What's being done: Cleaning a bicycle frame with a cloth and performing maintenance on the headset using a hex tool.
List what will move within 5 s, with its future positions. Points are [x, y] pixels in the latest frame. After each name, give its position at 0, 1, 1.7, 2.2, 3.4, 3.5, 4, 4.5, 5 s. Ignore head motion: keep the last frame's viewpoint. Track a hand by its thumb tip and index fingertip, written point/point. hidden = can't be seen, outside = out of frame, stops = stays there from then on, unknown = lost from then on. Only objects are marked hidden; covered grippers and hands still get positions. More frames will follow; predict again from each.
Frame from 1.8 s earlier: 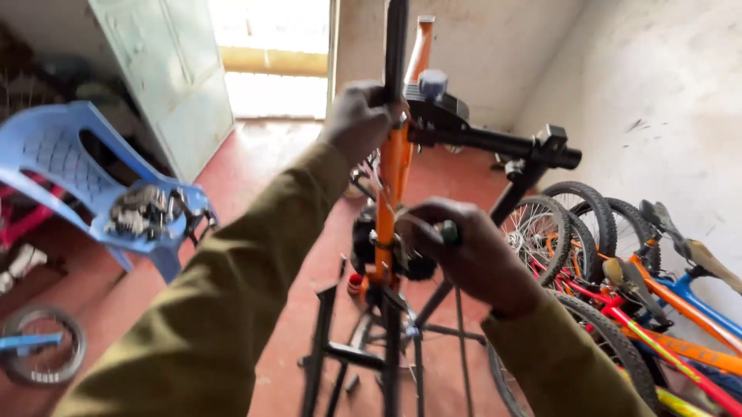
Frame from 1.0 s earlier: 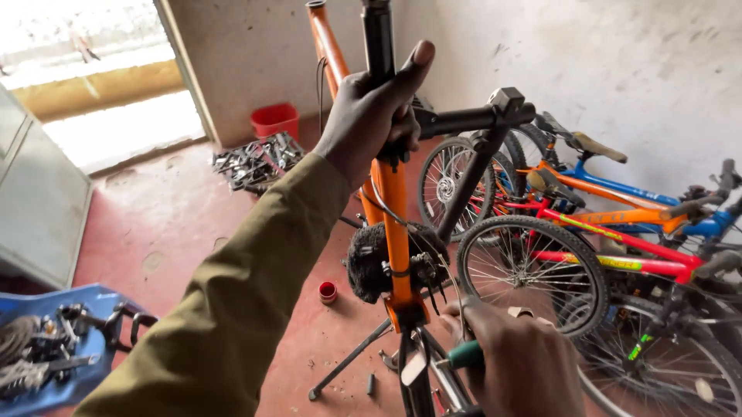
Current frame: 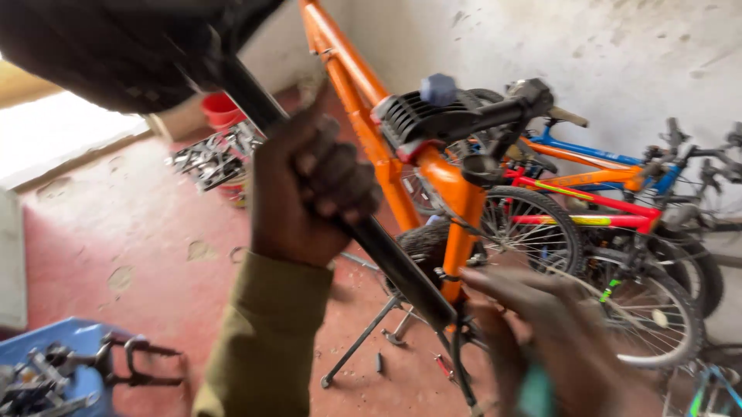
black saddle with seatpost: [249, 98] outside outside outside outside outside hidden hidden hidden
green-handled tool: [536, 392] outside outside outside [187, 305] [239, 289] [358, 282] [350, 247] [374, 263]
dark shaggy cleaning cloth: [427, 249] [427, 249] [427, 249] [427, 249] [427, 249] [427, 249] [427, 249] [427, 249] [445, 254]
left hand: [327, 92]/[303, 170] outside outside outside [192, 285]/[209, 273] [240, 270]/[255, 258] [366, 254]/[374, 247] [381, 226]/[388, 224] [405, 250]/[414, 233]
right hand: [488, 299]/[466, 281] outside/[135, 410] outside outside [181, 289]/[190, 260] [239, 281]/[240, 248] [352, 246]/[357, 251] [360, 218]/[365, 219] [376, 248]/[416, 233]

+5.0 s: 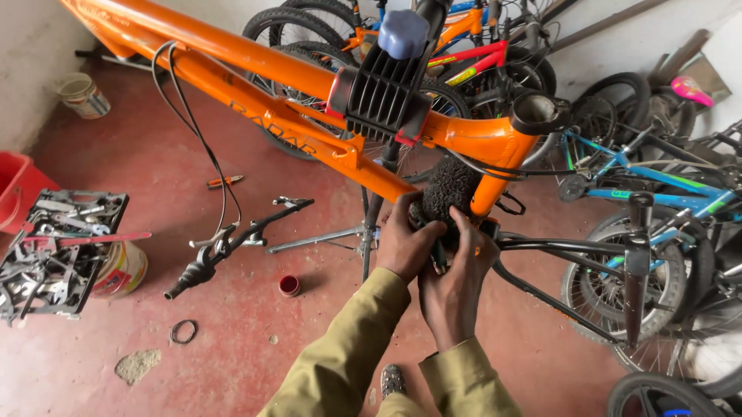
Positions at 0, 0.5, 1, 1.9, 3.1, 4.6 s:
green-handled tool: [438, 259] [398, 294] [443, 225] [351, 202] [436, 249] [388, 208]
dark shaggy cleaning cloth: [449, 195] [452, 225] [575, 138] [579, 206] [486, 334] [467, 233]
left hand: [447, 225]/[425, 199] [443, 281]/[441, 256] [478, 154]/[480, 109] [483, 153]/[468, 103] [469, 229]/[447, 189] [398, 176]/[380, 175]
right hand: [423, 243]/[458, 205] [464, 265]/[505, 200] [546, 131]/[635, 39] [562, 146]/[605, 121] [507, 262]/[513, 259] [457, 227]/[495, 224]

